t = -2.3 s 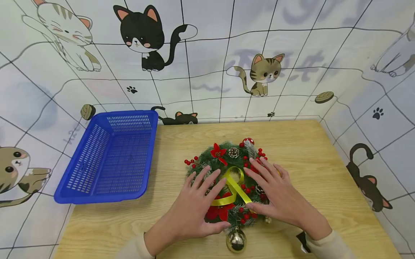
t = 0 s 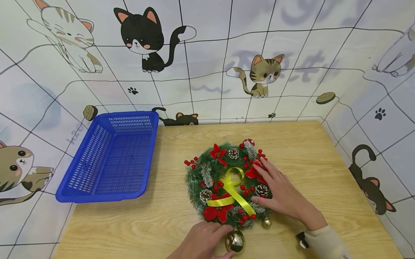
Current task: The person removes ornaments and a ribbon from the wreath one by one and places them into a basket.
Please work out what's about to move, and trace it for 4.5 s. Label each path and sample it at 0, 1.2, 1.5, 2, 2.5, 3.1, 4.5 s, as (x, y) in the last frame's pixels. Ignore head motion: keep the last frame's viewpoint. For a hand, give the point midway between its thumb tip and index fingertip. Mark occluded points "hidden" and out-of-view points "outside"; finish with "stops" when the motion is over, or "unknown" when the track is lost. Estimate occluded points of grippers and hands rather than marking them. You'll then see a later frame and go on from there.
green Christmas wreath: (228, 186) (228, 186) (228, 186) (228, 184) (228, 181) (227, 179) (226, 177)
large shiny gold ball ornament: (235, 242) (236, 241) (236, 241) (229, 234) (226, 229) (225, 230) (181, 182)
left hand: (238, 242) (240, 243) (240, 242) (233, 235) (233, 229) (231, 231) (185, 184)
right hand: (256, 181) (255, 181) (255, 181) (255, 179) (253, 176) (252, 174) (250, 171)

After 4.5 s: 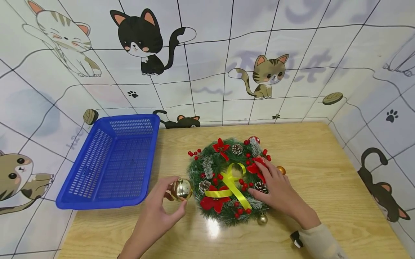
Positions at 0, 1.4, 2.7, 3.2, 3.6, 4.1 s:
large shiny gold ball ornament: (182, 189) (128, 175) (125, 176) stops
left hand: (186, 191) (129, 176) (127, 177) stops

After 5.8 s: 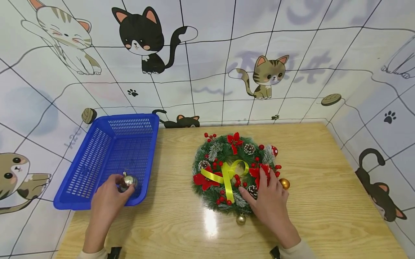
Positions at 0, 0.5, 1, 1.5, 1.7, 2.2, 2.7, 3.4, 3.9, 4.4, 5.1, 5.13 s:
large shiny gold ball ornament: (129, 183) (129, 182) (129, 183) (131, 183) (132, 183) (131, 184) (131, 185) (134, 183) (138, 177) stops
left hand: (131, 184) (130, 183) (131, 183) (133, 183) (134, 183) (134, 184) (135, 185) (135, 180) (134, 175) (138, 170) (145, 168) (146, 169)

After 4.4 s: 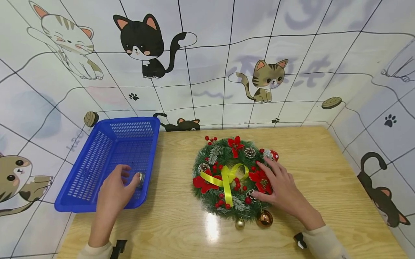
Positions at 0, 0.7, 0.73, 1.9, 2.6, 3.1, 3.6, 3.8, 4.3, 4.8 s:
left hand: (138, 172) (145, 171) (146, 171) (156, 177) (167, 182) (177, 186) (183, 189) (187, 190) (194, 196) (203, 202)

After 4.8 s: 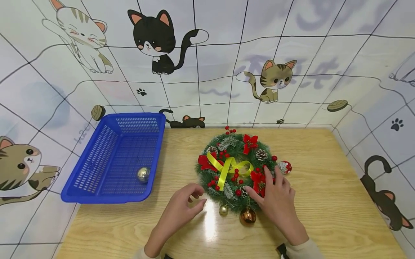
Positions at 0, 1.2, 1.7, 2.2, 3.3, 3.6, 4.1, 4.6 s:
small gold ball ornament: (224, 210) (219, 207) (217, 204) (215, 204) (213, 200) (212, 198) (209, 195) (198, 189)
left hand: (208, 198) (219, 205) (221, 206) (221, 205) (219, 202) (218, 201) (216, 198) (203, 191)

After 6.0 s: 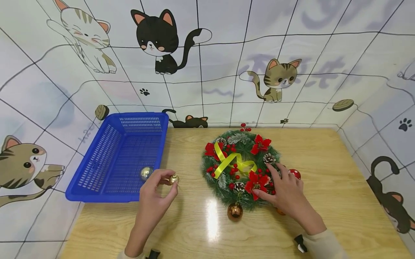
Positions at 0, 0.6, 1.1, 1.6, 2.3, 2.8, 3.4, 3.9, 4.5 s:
small gold ball ornament: (174, 179) (153, 176) (142, 175) (132, 176) (123, 177) (123, 176) (121, 175) (135, 178) hidden
left hand: (178, 180) (156, 176) (144, 177) (134, 176) (124, 177) (125, 176) (124, 174) (123, 173) (139, 170)

